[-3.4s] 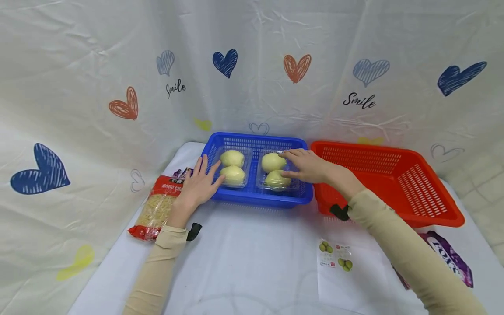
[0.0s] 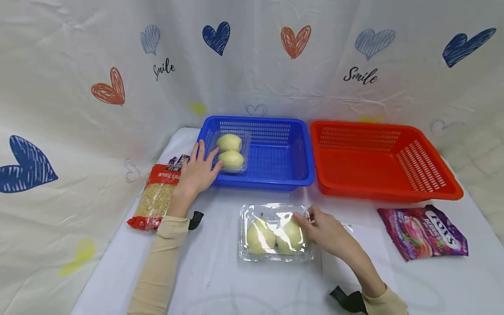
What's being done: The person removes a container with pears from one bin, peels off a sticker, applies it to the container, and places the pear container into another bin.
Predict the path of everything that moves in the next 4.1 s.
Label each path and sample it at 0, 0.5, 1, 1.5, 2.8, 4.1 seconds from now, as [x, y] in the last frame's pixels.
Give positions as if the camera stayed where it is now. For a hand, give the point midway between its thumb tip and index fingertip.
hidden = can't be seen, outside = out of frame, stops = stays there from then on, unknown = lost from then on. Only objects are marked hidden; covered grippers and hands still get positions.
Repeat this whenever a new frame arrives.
white sticker with pear picture: [347, 230] [347, 230] [345, 233] [343, 235] [277, 227] [274, 223]
right hand: [308, 221] [357, 232] [354, 234] [352, 237] [287, 222] [282, 224]

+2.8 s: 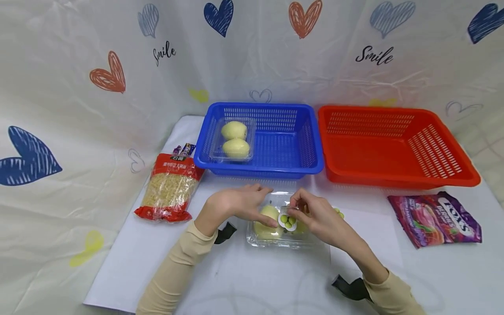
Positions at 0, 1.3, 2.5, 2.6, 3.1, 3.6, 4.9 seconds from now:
clear plastic box of two pears: [283, 221] [281, 220] [283, 220] [283, 220] [282, 221] [285, 222] [394, 138]
white sticker with pear picture: [287, 219] [283, 215] [285, 216] [285, 216] [285, 214] [285, 219] [396, 133]
left hand: [282, 207] [282, 208] [280, 196] [279, 197] [281, 195] [279, 173] [275, 175]
right hand: [296, 213] [291, 215] [292, 220] [292, 221] [290, 227] [290, 200] [428, 141]

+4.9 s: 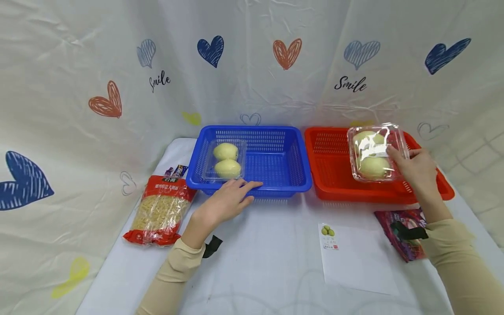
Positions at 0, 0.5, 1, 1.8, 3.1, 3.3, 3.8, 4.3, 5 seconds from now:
clear plastic box of two pears: [375, 154] [365, 167] stops
clear plastic box of two pears: [226, 161] [226, 161] [226, 161] [226, 161] [248, 152] [262, 151] [285, 203] [286, 254] [282, 249]
white sticker with pear picture: [376, 150] [366, 162] [369, 164] stops
left hand: [265, 192] [251, 178] [212, 167] stops
right hand: [405, 156] [395, 166] [400, 158] [274, 170] [276, 149] [294, 148] [324, 194] [312, 231] [321, 221]

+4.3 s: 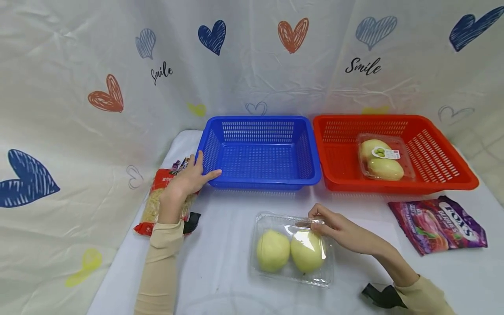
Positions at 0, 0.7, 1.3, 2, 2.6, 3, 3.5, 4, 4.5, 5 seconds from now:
white sticker with pear picture: [337, 230] [337, 230] [336, 226] [342, 228] [289, 242] stops
right hand: [319, 226] [330, 215] [340, 228] [344, 229] [291, 238] [290, 241] [288, 236] [295, 241] [297, 242] [295, 223]

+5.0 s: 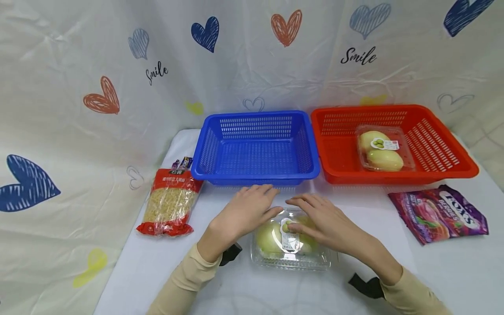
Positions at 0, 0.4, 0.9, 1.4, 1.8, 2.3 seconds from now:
clear plastic box of two pears: [289, 240] [296, 243] [358, 164] [348, 141] [346, 147] [346, 148]
white sticker with pear picture: [290, 236] [297, 242] [357, 168] [342, 138] [337, 146] [343, 144]
left hand: [288, 201] [271, 188] stops
right hand: [294, 218] [301, 224] [382, 155] [368, 127] [363, 135] [368, 139]

